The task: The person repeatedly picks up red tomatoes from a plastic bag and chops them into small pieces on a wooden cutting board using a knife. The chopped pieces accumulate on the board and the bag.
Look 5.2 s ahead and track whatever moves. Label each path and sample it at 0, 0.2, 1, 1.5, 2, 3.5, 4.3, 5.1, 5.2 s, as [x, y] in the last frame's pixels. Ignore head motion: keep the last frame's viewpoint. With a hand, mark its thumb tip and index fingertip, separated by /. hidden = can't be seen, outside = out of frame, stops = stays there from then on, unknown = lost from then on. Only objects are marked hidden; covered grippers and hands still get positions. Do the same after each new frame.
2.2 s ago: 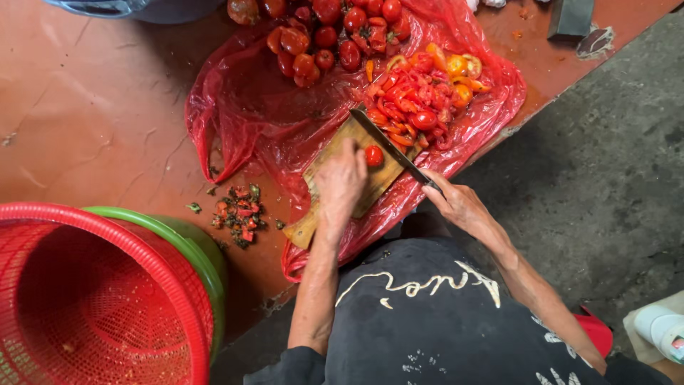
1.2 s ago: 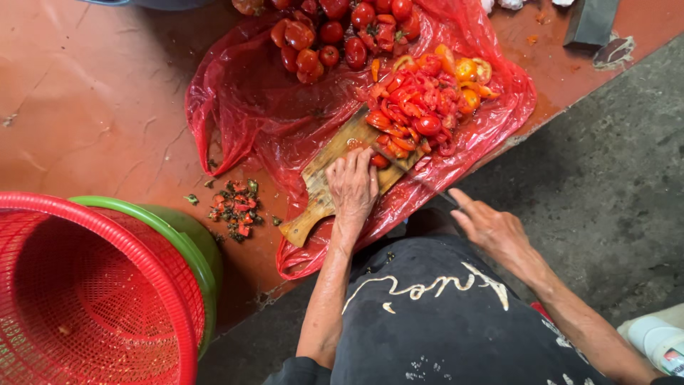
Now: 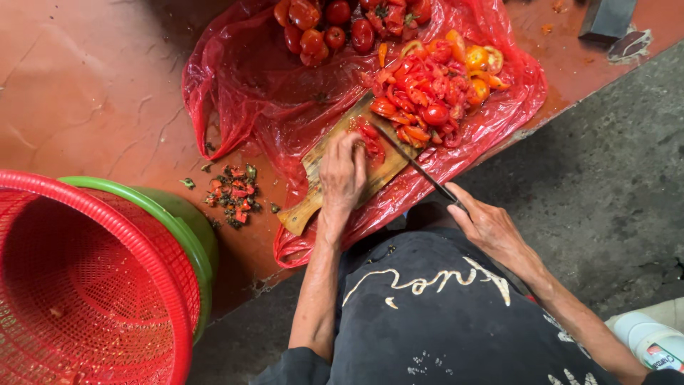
kitchen knife: [413, 163] [405, 162] [419, 156] [417, 165] [429, 153] [410, 172] [420, 174] stops
orange-red tomato: [312, 42] [312, 42] [312, 42] [312, 42] [312, 42] [377, 155] stops
left hand: [359, 145]/[355, 134] [362, 142]/[357, 128] [361, 141]/[360, 132] [382, 146]/[372, 133] [374, 138]/[369, 127] [381, 163]/[369, 146] stops
right hand: [450, 210]/[445, 180] [440, 211]/[437, 177] [451, 202]/[448, 173] [450, 208]/[446, 177] [462, 205]/[463, 176] [433, 207]/[431, 177] [458, 218]/[455, 186] stops

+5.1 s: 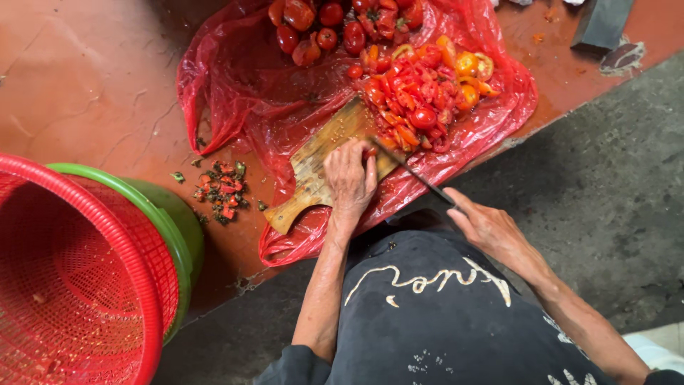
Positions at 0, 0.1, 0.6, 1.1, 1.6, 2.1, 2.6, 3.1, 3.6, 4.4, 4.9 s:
kitchen knife: [413, 172] [413, 168] [367, 140] [384, 157] [421, 160] [406, 161] [404, 174] [393, 157] [358, 146] [367, 150] [410, 177]
dark red oval tomato: [354, 37] [354, 37] [354, 37] [354, 37] [354, 37] [377, 36] [352, 145] [360, 157] [355, 158] [356, 155] [363, 155]
left hand: [371, 155]/[364, 142] [373, 156]/[363, 140] [368, 156]/[363, 144] [369, 156]/[362, 145] [346, 101]/[341, 92] [375, 48]/[367, 30] [353, 154]/[343, 134] [361, 163]/[351, 142] stops
right hand: [449, 213]/[445, 185] [451, 216]/[448, 187] [406, 180]/[403, 151] [425, 200]/[419, 171] [446, 202]/[445, 171] [441, 203]/[441, 172] [441, 215]/[438, 185] [431, 202]/[428, 174] [403, 190]/[400, 163] [411, 199]/[409, 169] [449, 225]/[446, 194]

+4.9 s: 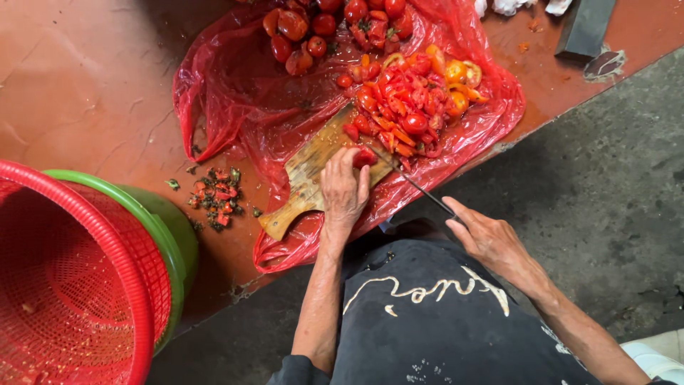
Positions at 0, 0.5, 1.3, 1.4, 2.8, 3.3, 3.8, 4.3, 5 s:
kitchen knife: [410, 180] [378, 166] [387, 174] [377, 168] [403, 155] [367, 155] [408, 182] [412, 179] [402, 184]
small red tomato: [316, 47] [316, 47] [316, 47] [316, 47] [370, 136] [366, 161] [365, 164] [374, 165] [365, 162]
left hand: [363, 165]/[353, 149] [359, 165]/[355, 154] [358, 165]/[354, 156] [358, 165]/[354, 156] [370, 150]/[363, 127] [370, 169]/[357, 153] [367, 168]/[356, 154] [377, 173]/[364, 152] [369, 171]/[359, 157]
right hand: [450, 226]/[447, 196] [418, 206]/[413, 178] [424, 215]/[418, 186] [420, 211]/[415, 182] [438, 199]/[434, 172] [408, 198]/[406, 171] [446, 226]/[444, 199] [449, 224]/[447, 195] [440, 221]/[433, 191]

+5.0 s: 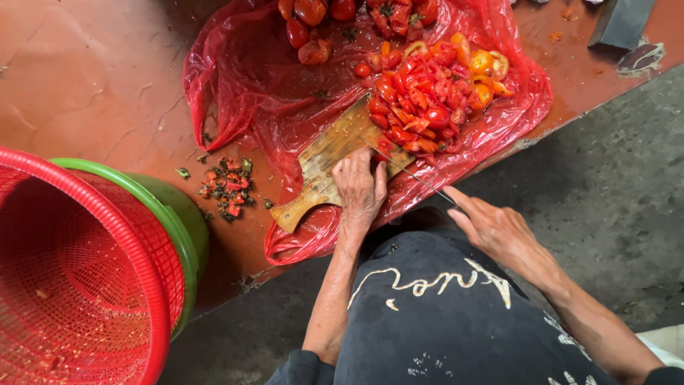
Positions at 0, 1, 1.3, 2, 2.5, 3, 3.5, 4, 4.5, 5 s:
kitchen knife: [415, 178] [381, 146] [391, 152] [409, 168] [419, 166] [396, 170] [396, 160] [394, 161] [403, 150] [386, 153]
bruised orange-red tomato: [314, 52] [314, 52] [314, 52] [314, 52] [314, 52] [314, 52] [314, 52] [330, 71] [384, 158] [383, 163]
left hand: [382, 163]/[372, 149] [380, 160]/[376, 147] [380, 160]/[374, 148] [375, 149]/[369, 142] [362, 33]/[354, 24] [266, 115]/[265, 108] [316, 88]/[306, 66] [324, 86]/[325, 74] [383, 168]/[375, 149] [377, 159]/[373, 151]
right hand: [452, 217]/[447, 186] [421, 189]/[418, 162] [437, 200]/[434, 172] [450, 211]/[444, 182] [454, 213]/[454, 183] [439, 209]/[436, 180] [438, 202]/[435, 173] [438, 202]/[435, 175] [438, 198]/[436, 169] [426, 199]/[424, 171]

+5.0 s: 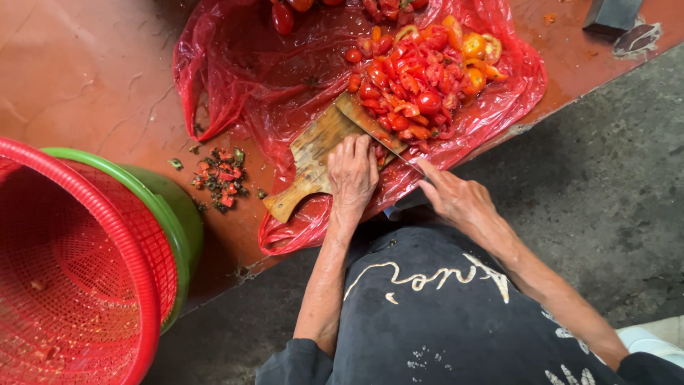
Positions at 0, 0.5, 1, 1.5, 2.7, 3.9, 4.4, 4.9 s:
kitchen knife: [381, 142] [393, 159] [378, 150] [403, 172] [397, 158] [390, 165] [423, 145] [420, 142]
split red tomato chunk: hidden hidden hidden hidden hidden [385, 5] outside [396, 12]
left hand: [371, 149]/[367, 140] [367, 158]/[360, 141] [366, 157]/[364, 144] [365, 160]/[362, 147] [367, 156]/[357, 146] [335, 122]/[334, 118] outside [366, 36]/[366, 25]
right hand: [421, 187]/[419, 159] [430, 198]/[427, 169] [420, 187]/[417, 159] [442, 209]/[436, 179] [428, 194]/[425, 163] [436, 198]/[431, 170] [456, 188]/[455, 161] [456, 184]/[454, 156]

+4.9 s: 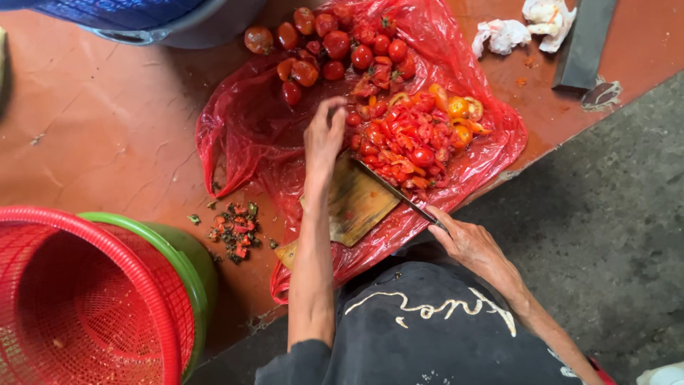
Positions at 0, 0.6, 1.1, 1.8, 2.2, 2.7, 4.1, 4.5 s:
kitchen knife: [395, 192] [391, 192] [395, 189] [385, 189] [391, 188] [376, 196] [402, 192] [404, 200]
split red tomato chunk: [364, 88] [364, 88] [371, 75] [357, 192] [360, 189] [348, 201] [335, 184] hidden
left hand: [340, 107]/[340, 98] [276, 192]/[265, 172] [358, 82]/[355, 79] [356, 192]/[343, 180] [356, 181]/[350, 180] [251, 252]/[233, 237] [338, 184]/[332, 180] [298, 102]/[295, 97]
right hand: [432, 230]/[428, 203] [429, 231]/[425, 205] [430, 229]/[429, 205] [421, 233]/[418, 206] [426, 235]/[424, 208] [412, 236]/[407, 209] [443, 235]/[437, 207] [427, 243]/[421, 212]

